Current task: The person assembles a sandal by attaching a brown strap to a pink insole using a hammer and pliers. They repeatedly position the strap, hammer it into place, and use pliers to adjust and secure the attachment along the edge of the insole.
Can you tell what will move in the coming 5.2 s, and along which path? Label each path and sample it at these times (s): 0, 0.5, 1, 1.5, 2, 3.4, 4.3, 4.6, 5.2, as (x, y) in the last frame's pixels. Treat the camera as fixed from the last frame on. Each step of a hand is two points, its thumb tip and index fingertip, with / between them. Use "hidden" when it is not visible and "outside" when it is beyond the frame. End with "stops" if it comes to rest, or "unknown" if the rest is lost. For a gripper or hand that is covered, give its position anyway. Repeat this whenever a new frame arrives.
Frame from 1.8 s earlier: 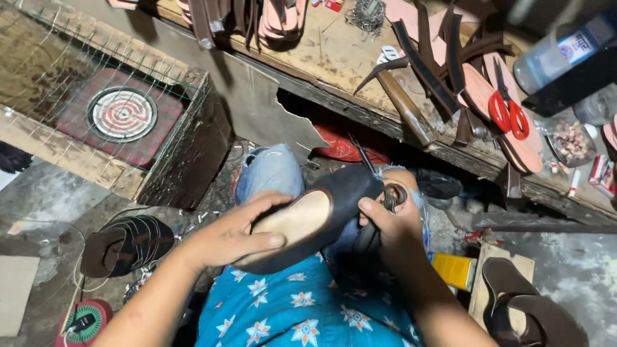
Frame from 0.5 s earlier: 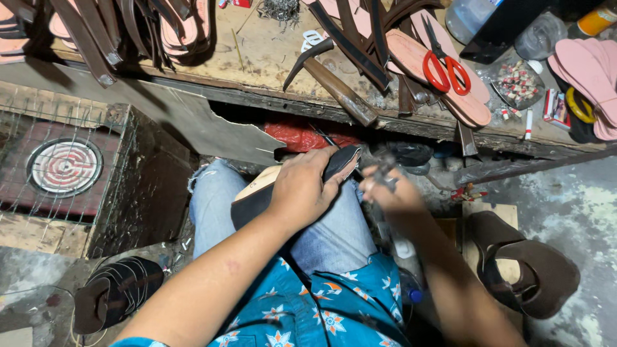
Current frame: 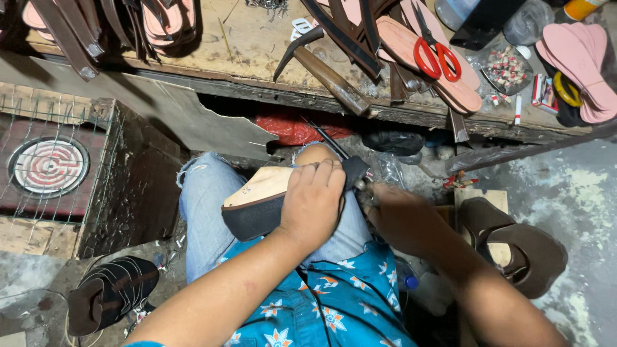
black shoe on a wooden last with pink insole: (274, 199) (254, 178) (259, 190) (253, 185) stops
metal pincer pliers: (366, 193) (353, 167) (350, 174) (345, 181) (341, 194) (346, 182) (354, 186) (351, 176) (341, 184)
left hand: (339, 191)/(339, 166) (334, 168)/(331, 144) (327, 185)/(338, 152) (327, 178)/(329, 153) (330, 178)/(327, 154) (333, 178)/(328, 162) (331, 179)/(332, 153) (328, 177)/(344, 147) (332, 176)/(342, 149)
right hand: (370, 210)/(376, 195) (344, 173)/(348, 163) (353, 190)/(362, 164) (338, 187)/(346, 182) (337, 211)/(345, 200) (350, 194)/(354, 189) (339, 186)/(347, 188) (352, 187)/(355, 172) (354, 191)/(355, 191)

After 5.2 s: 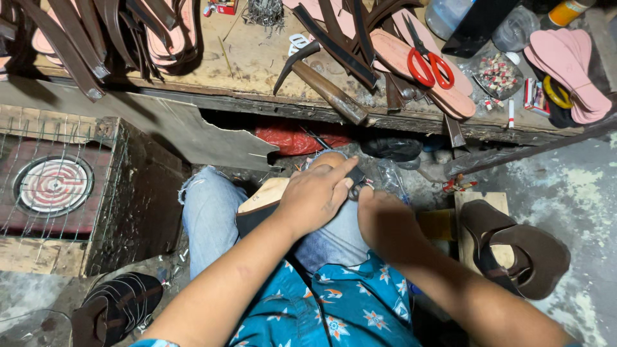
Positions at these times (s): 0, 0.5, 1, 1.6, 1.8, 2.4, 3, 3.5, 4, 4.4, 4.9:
metal pincer pliers: (355, 194) (361, 196) (364, 197) (358, 200) (354, 192) (355, 188) (362, 207) (363, 204) (357, 208) (355, 199) (357, 202)
left hand: (348, 187)/(356, 160) (350, 192)/(352, 165) (353, 197)/(347, 179) (348, 197)/(342, 185) (348, 187)/(338, 184) (348, 185)/(342, 184) (352, 204)/(347, 189) (348, 200)/(347, 187) (351, 202)/(350, 187) (343, 194)/(347, 181) (344, 200)/(344, 185)
right hand: (368, 200)/(369, 201) (372, 204)/(372, 202) (374, 206)/(377, 203) (369, 204)/(369, 207) (365, 198)/(367, 198) (360, 204)/(362, 199) (373, 226)/(377, 216) (361, 218)/(362, 199) (361, 222)/(372, 220) (353, 213)/(358, 200) (362, 216)/(374, 209)

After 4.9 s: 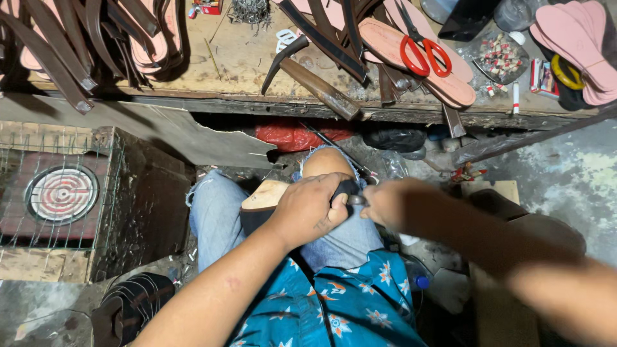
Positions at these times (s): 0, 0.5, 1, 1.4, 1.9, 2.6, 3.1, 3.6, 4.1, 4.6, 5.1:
black shoe on a wooden last with pink insole: (273, 201) (271, 200) (272, 203) (270, 196) (269, 194) (266, 191) (267, 190) (268, 194) (269, 196) (304, 210) (306, 211)
metal pincer pliers: (358, 200) (347, 198) (359, 205) (345, 200) (364, 265) stops
wooden-handled cobbler's hammer: (310, 80) (310, 80) (310, 80) (310, 80) (310, 80) (354, 93) (403, 187) (395, 194) (370, 211) (404, 187) (377, 189)
left hand: (342, 200)/(342, 185) (335, 189)/(344, 175) (337, 203)/(343, 179) (338, 186)/(345, 176) (340, 195)/(344, 179) (343, 192)/(341, 180) (343, 193)/(341, 183) (346, 195)/(340, 182) (333, 203)/(326, 173) (327, 208)/(332, 172) (327, 204)/(325, 178)
right hand: (363, 215)/(375, 207) (351, 210)/(361, 198) (352, 233)/(369, 230) (329, 221)/(340, 223) (354, 172)/(358, 166) (362, 143)/(357, 115) (389, 199)/(389, 195) (378, 215)/(382, 187) (367, 221)/(375, 212) (399, 184)/(388, 187) (360, 196)/(367, 181)

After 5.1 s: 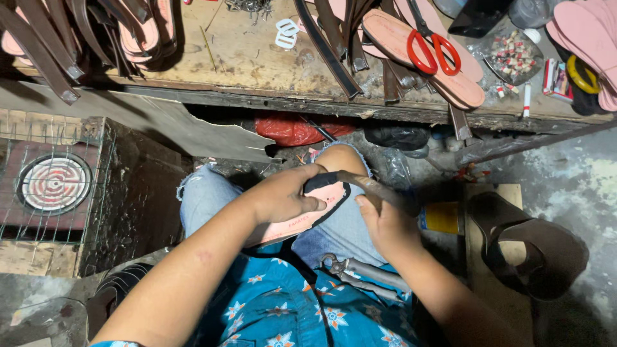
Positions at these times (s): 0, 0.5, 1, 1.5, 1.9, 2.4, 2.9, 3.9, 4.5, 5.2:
black shoe on a wooden last with pink insole: (301, 214) (301, 214) (304, 213) (299, 214) (299, 208) (277, 186) (179, 217) (129, 224) (142, 236) (147, 221)
wooden-handled cobbler's hammer: (376, 195) (377, 196) (430, 183) (351, 201) (512, 240) (423, 184) (294, 190) (269, 186) (260, 180) (242, 186)
left hand: (323, 208)/(322, 180) (324, 207)/(322, 182) (326, 206)/(322, 183) (324, 204)/(316, 173) (319, 200)/(315, 173) (288, 197)/(279, 164) (197, 228)/(182, 190) (149, 224)/(116, 199) (147, 249)/(148, 206) (155, 234)/(144, 187)
right hand: (358, 200)/(366, 184) (372, 211)/(387, 193) (396, 195)/(406, 209) (352, 216)/(356, 189) (535, 255)/(523, 230) (405, 206)/(408, 190) (328, 221)/(324, 174) (285, 207)/(285, 201) (275, 194)/(272, 176) (272, 199)/(269, 174)

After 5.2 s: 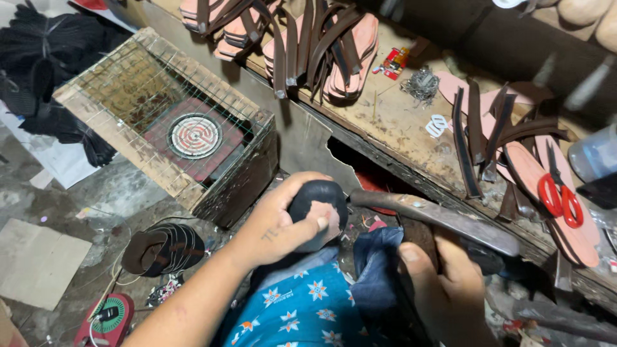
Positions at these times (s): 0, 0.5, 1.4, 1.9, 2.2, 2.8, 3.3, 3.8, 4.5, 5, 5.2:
black shoe on a wooden last with pink insole: (316, 212) (304, 210) (375, 227) (380, 248) (381, 252) (374, 252) (384, 266) (377, 241) (350, 238) (333, 225) (320, 212)
wooden-handled cobbler's hammer: (419, 229) (396, 239) (485, 252) outside (483, 324) (457, 315) (485, 304) (485, 286) (416, 275) (417, 246) (416, 207)
left hand: (319, 224)/(326, 187) (303, 211)/(308, 176) (366, 243)/(371, 207) (384, 242)/(384, 233) (385, 250)/(390, 240) (383, 251)/(385, 239) (383, 270)/(395, 248) (386, 259)/(386, 231) (364, 254)/(370, 224) (342, 239)/(341, 213) (322, 214)/(319, 188)
right hand: (411, 249)/(412, 228) (375, 248)/(385, 230) (457, 280)/(464, 265) outside/(472, 340) (455, 334)/(455, 333) (444, 323)/(454, 316) (464, 320)/(472, 319) (475, 321)/(492, 283) (419, 300)/(417, 265) (405, 270)/(417, 231) (414, 231)/(428, 198)

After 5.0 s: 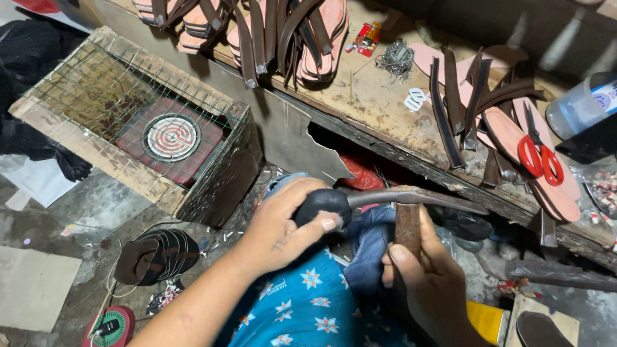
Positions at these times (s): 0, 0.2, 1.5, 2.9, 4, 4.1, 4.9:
black shoe on a wooden last with pink insole: (320, 210) (306, 199) (302, 162) (327, 232) (322, 233) (317, 221) (285, 177)
wooden-handled cobbler's hammer: (408, 222) (404, 183) (397, 137) stops
left hand: (331, 224)/(328, 197) (309, 201)/(303, 175) (305, 171)/(294, 135) (301, 196)/(328, 210) (321, 225)/(329, 203) (310, 209)/(321, 190) (253, 155)/(272, 150)
right hand: (398, 246)/(407, 207) (404, 207)/(416, 172) (332, 175)/(332, 172) (391, 230)/(360, 193) (357, 182)/(352, 161) (355, 184)/(352, 163) (320, 240)/(316, 221)

